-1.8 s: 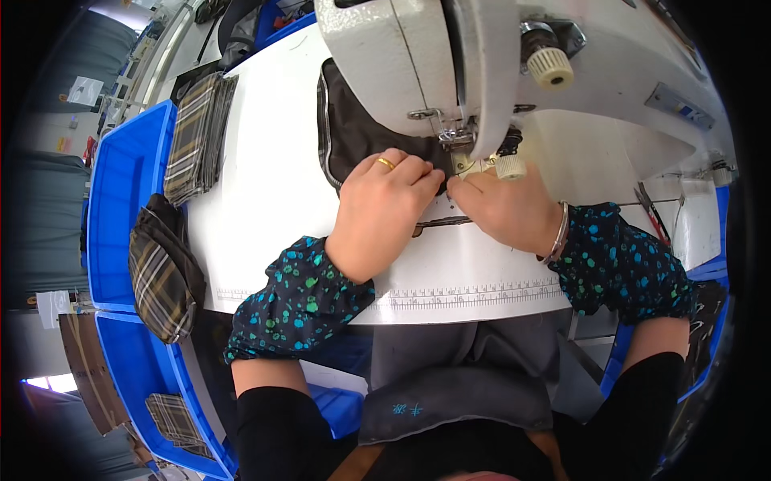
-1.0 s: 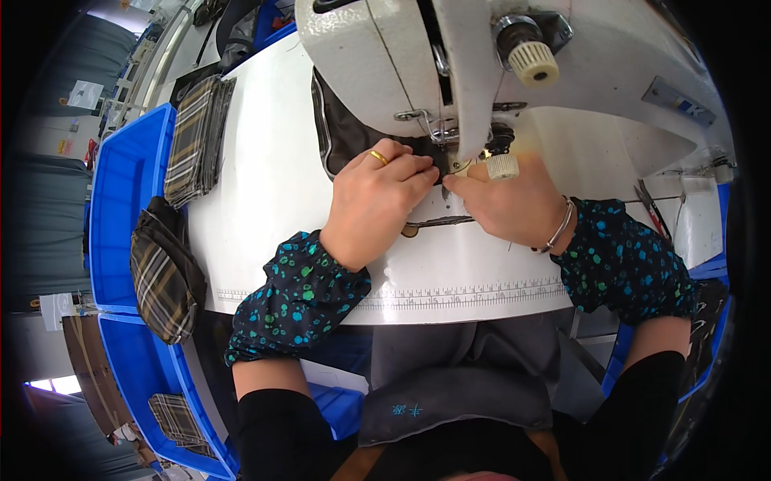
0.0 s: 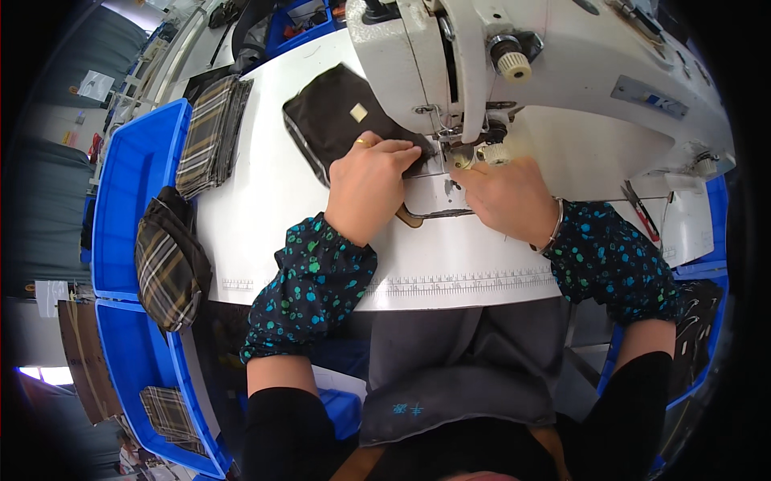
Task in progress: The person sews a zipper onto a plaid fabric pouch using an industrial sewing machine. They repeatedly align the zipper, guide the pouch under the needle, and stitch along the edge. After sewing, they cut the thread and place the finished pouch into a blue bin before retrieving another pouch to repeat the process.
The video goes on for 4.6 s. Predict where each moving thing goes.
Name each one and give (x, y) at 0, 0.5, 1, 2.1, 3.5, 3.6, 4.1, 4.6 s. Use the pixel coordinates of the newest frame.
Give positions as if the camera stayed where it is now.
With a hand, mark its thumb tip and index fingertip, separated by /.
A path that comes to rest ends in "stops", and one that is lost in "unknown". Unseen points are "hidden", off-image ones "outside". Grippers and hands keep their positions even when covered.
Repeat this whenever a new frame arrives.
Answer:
dark zippered pouch with cream label: (347, 120) (456, 255) hidden hidden hidden hidden hidden hidden
plaid fabric panel: (208, 135) (208, 135) (208, 135) (208, 135) (308, 176) (313, 187) (342, 228) (365, 216)
left hand: (391, 168)/(414, 149) (441, 304)/(438, 278) (390, 242)/(384, 230) (244, 173)/(242, 166) (350, 192)/(349, 207) (365, 194)/(370, 198) (412, 225)/(410, 205) (312, 236)/(280, 203)
right hand: (468, 187)/(459, 177) (505, 282)/(507, 278) unknown

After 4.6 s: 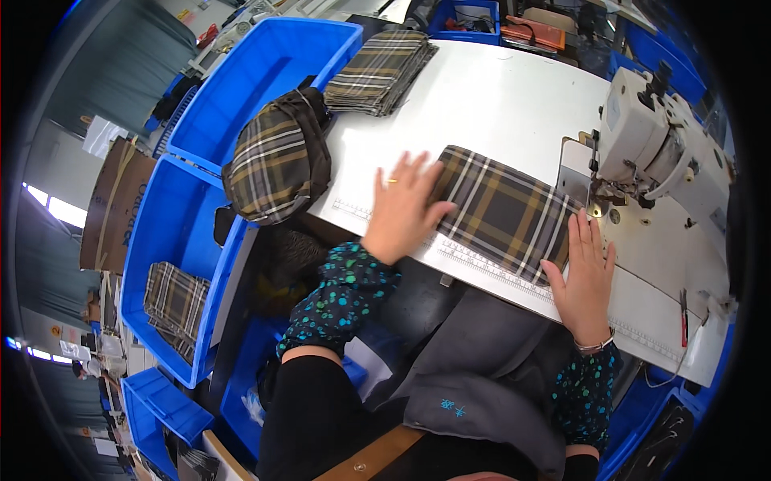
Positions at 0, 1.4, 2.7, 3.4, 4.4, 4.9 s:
plaid fabric panel: (504, 214) (499, 214) (516, 218) (516, 218) (540, 274) (545, 274)
dark zippered pouch piece with plaid lining: (276, 159) (218, 112) (490, 372) (508, 362) (511, 222) (520, 219)
left hand: (446, 206)/(434, 163) (141, 171)/(151, 148) (466, 399)/(470, 394) (394, 334)/(412, 320) (567, 195)/(544, 176) (564, 205)/(554, 195)
right hand: (547, 263)/(575, 218) (544, 264)/(576, 214) (473, 408)/(490, 398) (571, 404)/(587, 391) (553, 276)/(555, 265) (551, 281)/(553, 267)

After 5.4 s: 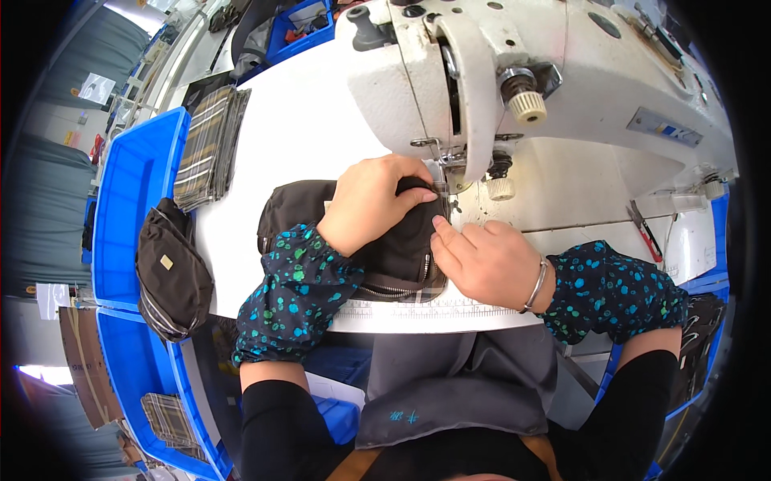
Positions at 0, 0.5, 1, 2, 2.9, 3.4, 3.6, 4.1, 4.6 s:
plaid fabric panel: (424, 293) (423, 294) (427, 294) (422, 294) (422, 294) (425, 277) (424, 277) (420, 262) (313, 254)
dark zippered pouch piece with plaid lining: (367, 247) (341, 219) (342, 226) (349, 221) (347, 226) (345, 207) (344, 206) (341, 201) (358, 198)
left hand: (431, 194)/(422, 183) (439, 190)/(427, 180) (429, 185)/(421, 180) (434, 184)/(423, 180) (428, 186)/(418, 182) (435, 163)/(428, 161) (434, 162)/(427, 159) (433, 189)/(411, 165) (421, 247)/(436, 218)
right hand: (449, 259)/(447, 241) (451, 263)/(452, 242) (455, 263)/(453, 242) (455, 252)/(451, 232) (461, 233)/(453, 211) (466, 222)/(455, 193) (467, 222)/(455, 193) (466, 220)/(453, 195) (468, 274)/(459, 255)

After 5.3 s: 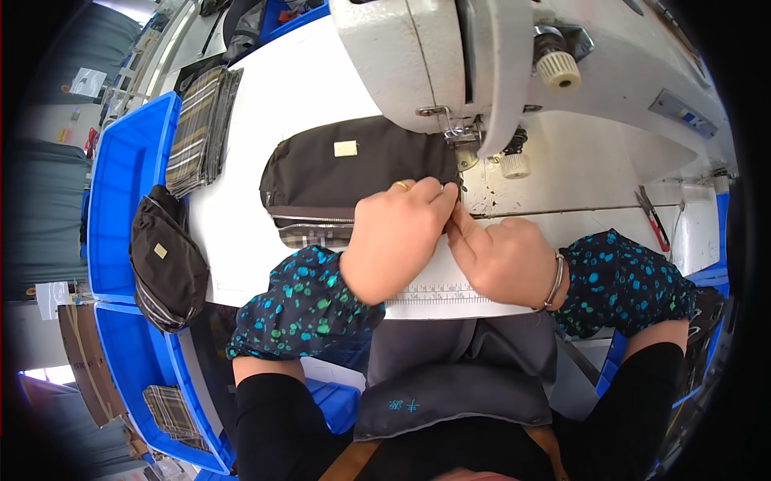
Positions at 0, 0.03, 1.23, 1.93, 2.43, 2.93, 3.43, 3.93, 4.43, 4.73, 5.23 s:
plaid fabric panel: (316, 237) (315, 234) (310, 220) (311, 215) hidden hidden hidden hidden (425, 291) (438, 272) (426, 210)
dark zippered pouch piece with plaid lining: (355, 174) (354, 171) (350, 164) (344, 159) (331, 166) (326, 175) (335, 192) (334, 192) (358, 214) (387, 245) (390, 252)
left hand: (437, 217)/(452, 190) (438, 210)/(451, 185) (433, 209)/(451, 192) (433, 195)/(447, 172) (432, 180)/(443, 162) (430, 184)/(441, 163) (434, 186)/(443, 155) (422, 186)/(439, 169) (437, 202)/(443, 173) (420, 179)/(418, 166) (404, 195)/(418, 181)
right hand: (470, 249)/(462, 225) (469, 244)/(462, 221) (464, 242)/(460, 223) (463, 226)/(454, 200) (461, 211)/(456, 193) (459, 215)/(453, 196) (463, 206)/(466, 200) (457, 222)/(447, 211) (468, 220)/(464, 210) (467, 217)/(473, 211) (460, 273)/(458, 266)

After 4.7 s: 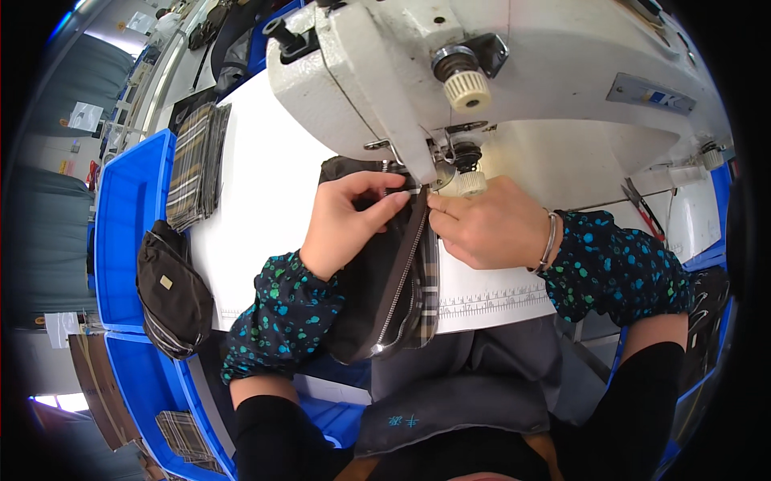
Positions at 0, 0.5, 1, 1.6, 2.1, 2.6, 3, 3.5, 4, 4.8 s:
plaid fabric panel: (425, 289) (407, 231) (405, 190) (405, 189) (430, 261) (429, 242) (396, 185) (403, 178) (393, 189) (394, 193)
dark zippered pouch piece with plaid lining: (373, 267) (376, 273) (352, 231) (349, 226) (345, 197) (342, 202) (369, 246) (339, 192) (337, 176) (336, 192)
left hand: (400, 201)/(399, 188) (384, 219)/(396, 204) (414, 272)/(422, 251) (416, 261)/(436, 240) (412, 199)/(423, 183) (383, 221)/(394, 205) (351, 209)/(354, 203) (414, 271)/(448, 239) (405, 235)/(414, 221) (418, 269)/(430, 253)
right hand: (449, 233)/(454, 226) (447, 288)/(444, 282) (454, 315)/(464, 307) (452, 308)/(456, 291) (449, 240)/(458, 233) (443, 227)/(429, 206) (445, 263)/(437, 252) (448, 266)/(445, 259) (452, 234)/(460, 238) (462, 295)/(449, 263)

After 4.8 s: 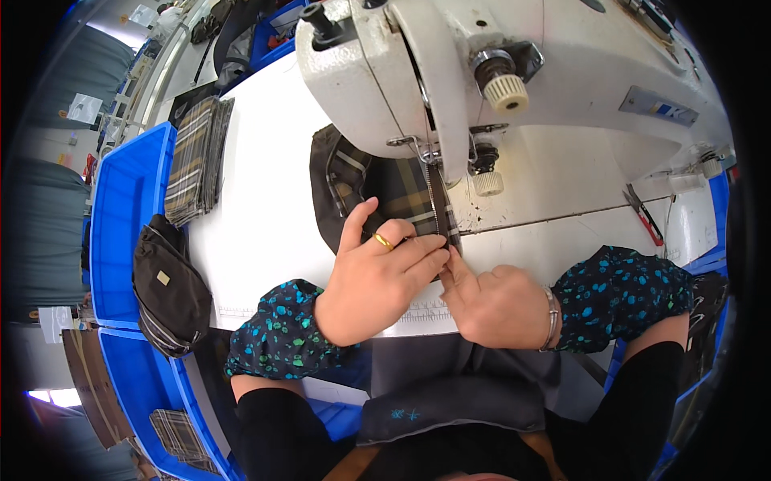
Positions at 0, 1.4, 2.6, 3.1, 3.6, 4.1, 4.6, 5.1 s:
plaid fabric panel: (400, 192) (396, 166) (365, 153) (336, 150) (339, 153) (334, 150) (349, 156) (343, 151)
dark zippered pouch piece with plaid lining: (341, 190) (342, 162) (331, 163) (324, 191) (311, 195) (345, 218) (314, 200) (315, 195)
left hand: (423, 269)/(435, 253) (409, 218)/(426, 196) (412, 218)/(428, 188) (424, 219)/(424, 179) (421, 215)/(411, 178) (391, 193)/(365, 178) (396, 225)/(413, 198) (411, 214)/(424, 190)
right hand: (465, 296)/(453, 264) (451, 248)/(434, 219) (449, 236)/(433, 221) (456, 224)/(447, 211) (451, 222)/(448, 212) (445, 244)/(432, 225) (440, 268)/(421, 248) (434, 283)/(411, 253)

